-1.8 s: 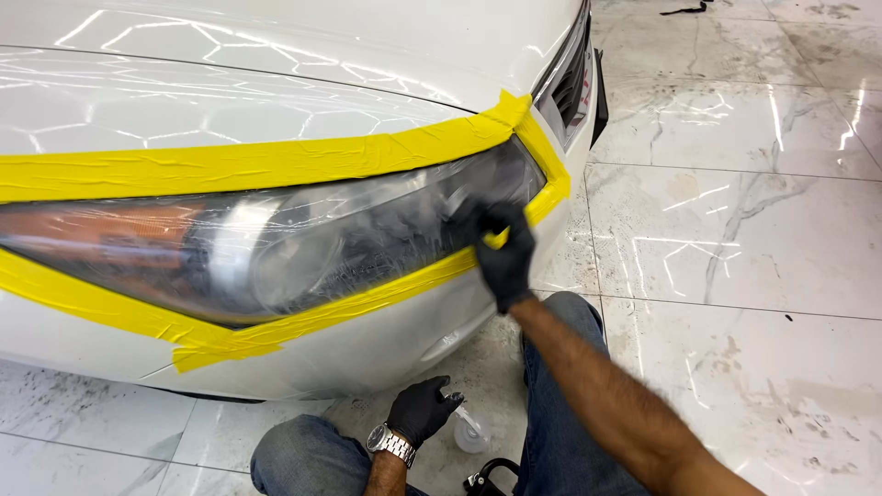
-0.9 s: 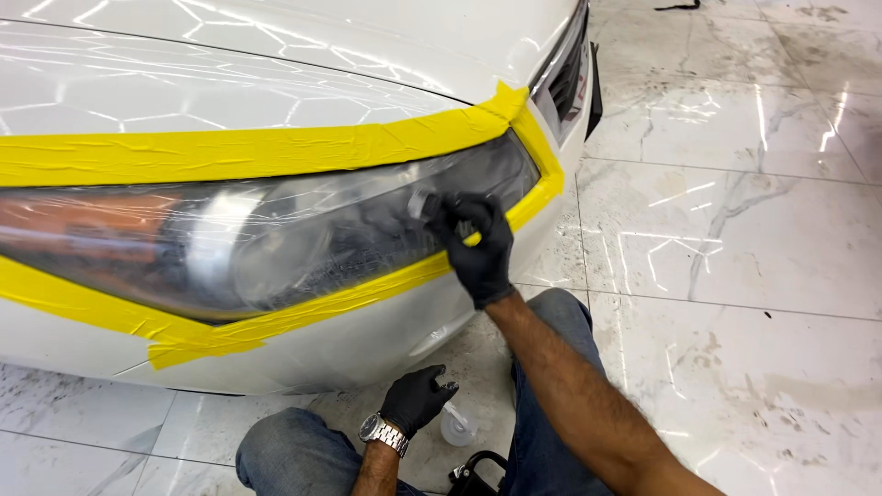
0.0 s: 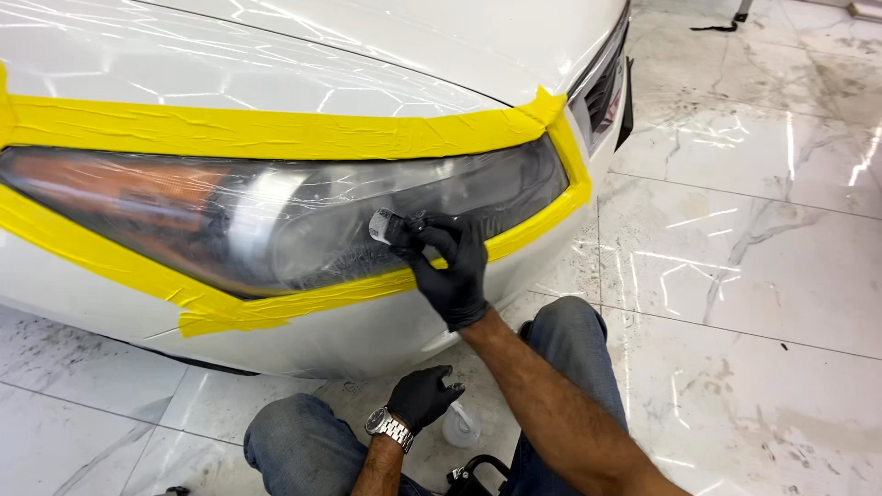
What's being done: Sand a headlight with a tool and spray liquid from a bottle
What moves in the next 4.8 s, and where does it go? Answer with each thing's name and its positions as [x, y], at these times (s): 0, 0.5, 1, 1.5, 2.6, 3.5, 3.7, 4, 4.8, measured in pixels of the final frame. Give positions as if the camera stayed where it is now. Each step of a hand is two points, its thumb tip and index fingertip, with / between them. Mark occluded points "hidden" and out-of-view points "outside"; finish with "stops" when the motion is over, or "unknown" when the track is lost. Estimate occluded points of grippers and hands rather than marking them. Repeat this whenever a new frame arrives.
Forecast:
small black and grey sanding block: [389, 229] [423, 218] [415, 212] [371, 229] [360, 196] [324, 230] [270, 272] [269, 292] [410, 233]
right hand: [410, 232]/[425, 226] [431, 223]/[443, 217] [426, 217]/[442, 208] [372, 232]/[381, 227] [347, 212]/[367, 211] [323, 236]/[343, 253] [283, 273]/[291, 270] [283, 290]/[283, 285] [401, 240]/[426, 235]

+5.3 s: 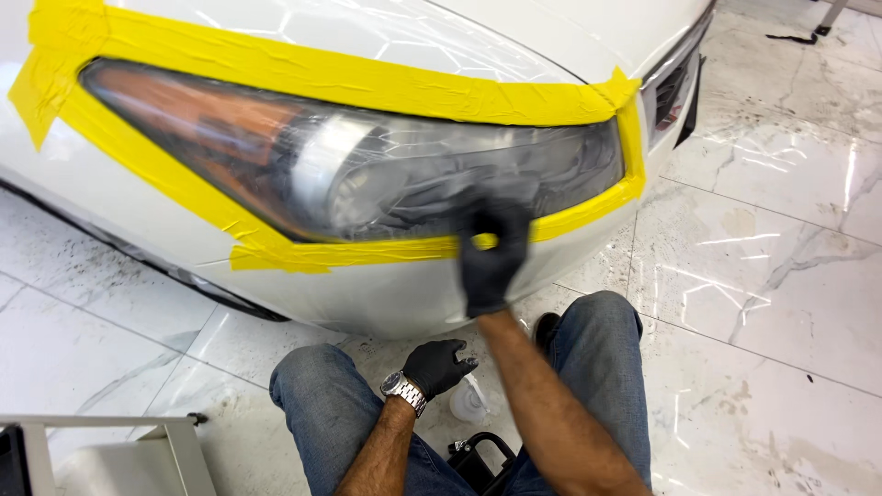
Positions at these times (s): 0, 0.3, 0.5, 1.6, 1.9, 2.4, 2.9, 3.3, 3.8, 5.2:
small black and grey sanding block: [471, 200] [565, 159] [473, 192] [557, 158] [560, 148] [575, 139] [486, 181] [517, 148] [485, 183] [529, 179]
right hand: [479, 202]/[498, 204] [548, 173]/[566, 178] [486, 197]/[506, 194] [532, 176]/[556, 170] [547, 174]/[564, 165] [549, 164]/[578, 155] [485, 185]/[494, 184] [513, 169]/[539, 157] [479, 204]/[501, 189] [531, 186]/[548, 186]

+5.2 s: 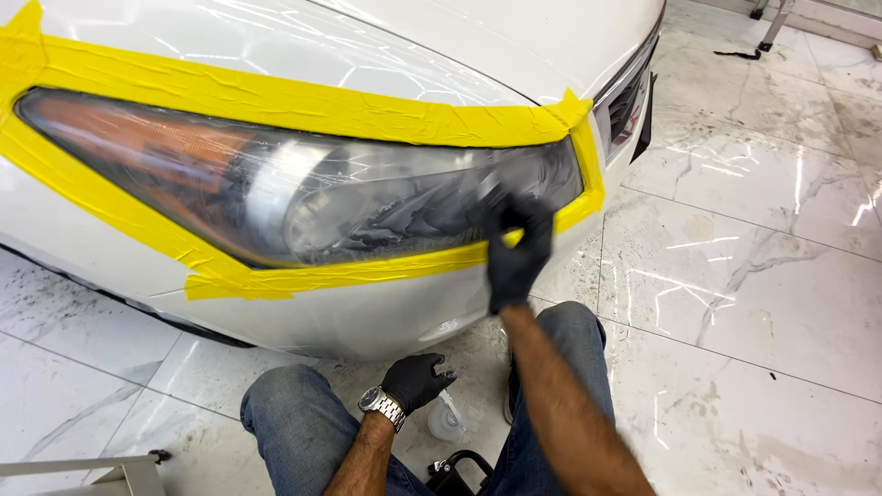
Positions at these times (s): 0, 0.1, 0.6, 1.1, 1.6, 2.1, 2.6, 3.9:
small black and grey sanding block: [493, 196] [471, 221] [479, 211] [519, 190] [502, 207] [548, 171] [529, 200] [521, 195]
right hand: [496, 202]/[512, 202] [466, 234]/[490, 226] [474, 227]/[499, 218] [511, 201]/[538, 194] [500, 219]/[521, 211] [532, 188]/[557, 187] [520, 207]/[545, 199] [517, 208]/[542, 197]

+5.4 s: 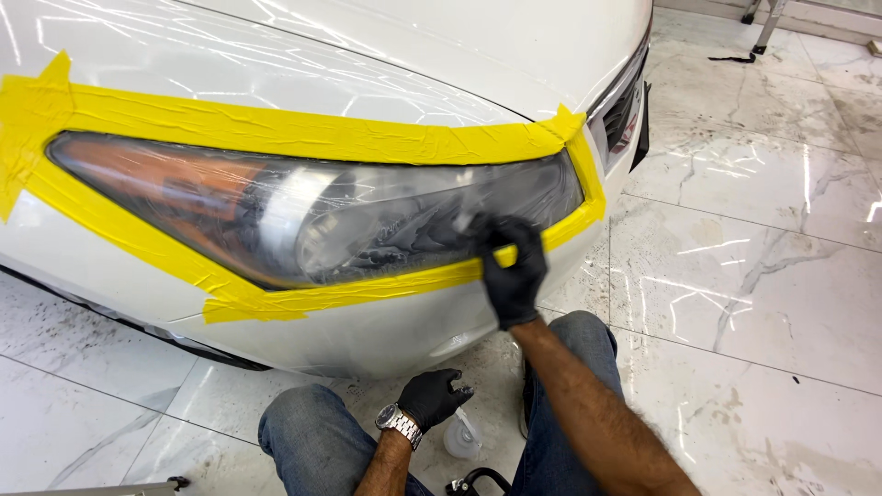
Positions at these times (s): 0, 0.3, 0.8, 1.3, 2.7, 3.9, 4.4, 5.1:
small black and grey sanding block: [473, 225] [573, 152] [414, 237] [565, 167] stops
left hand: [472, 392]/[461, 373] [472, 393]/[462, 376] [472, 394]/[461, 376] [503, 350]/[507, 330] [481, 276]/[490, 263] [456, 366]/[455, 343] [453, 361]/[453, 342] [448, 358]/[446, 338]
right hand: [483, 231]/[497, 221] [559, 163]/[583, 160] [432, 239]/[443, 227] [550, 182]/[575, 175] [549, 189]/[575, 179] [551, 186]/[578, 180] [550, 185]/[576, 179] [553, 190]/[572, 176]

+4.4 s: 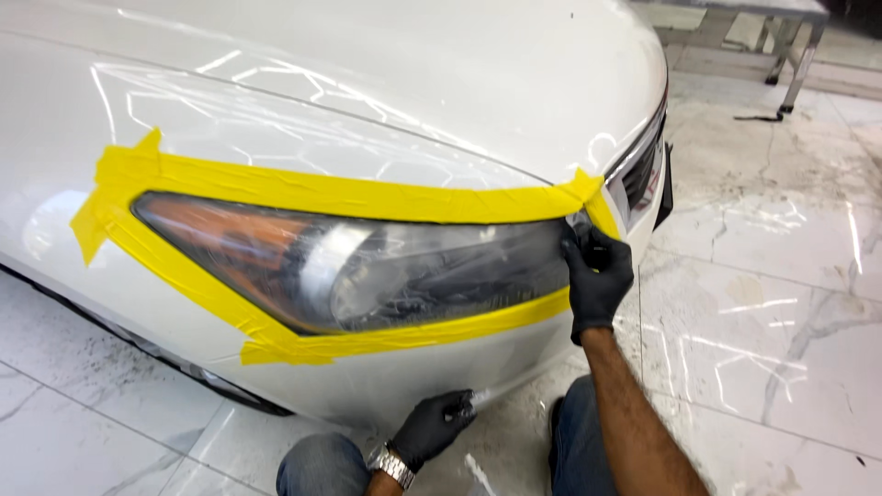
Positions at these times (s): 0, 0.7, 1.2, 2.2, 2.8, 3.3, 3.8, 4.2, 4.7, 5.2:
small black and grey sanding block: [579, 225] [578, 224] [516, 256] [511, 282] [559, 248] [587, 224] [581, 241] [583, 233] [560, 256] [564, 243]
right hand: [567, 239]/[592, 234] [571, 244]/[588, 231] [514, 270]/[531, 256] [523, 284]/[535, 274] [560, 257]/[576, 251] [581, 240]/[600, 231] [575, 254]/[596, 244] [575, 248]/[594, 242] [565, 257]/[579, 252] [562, 257]/[583, 244]

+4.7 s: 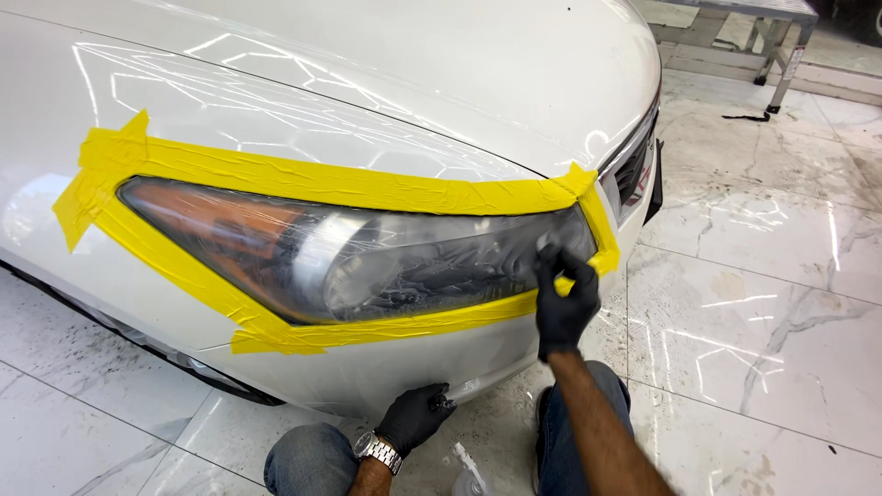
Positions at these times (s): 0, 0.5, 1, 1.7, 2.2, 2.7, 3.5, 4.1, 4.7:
small black and grey sanding block: [547, 248] [552, 236] [567, 217] [541, 249] [543, 244] [557, 236] [538, 257] [588, 234] [485, 231]
right hand: [553, 249]/[566, 245] [549, 250]/[570, 237] [557, 235]/[577, 226] [540, 258]/[561, 249] [543, 255]/[564, 244] [550, 253]/[574, 241] [545, 261]/[561, 256] [576, 247]/[595, 243] [485, 245]/[495, 239]

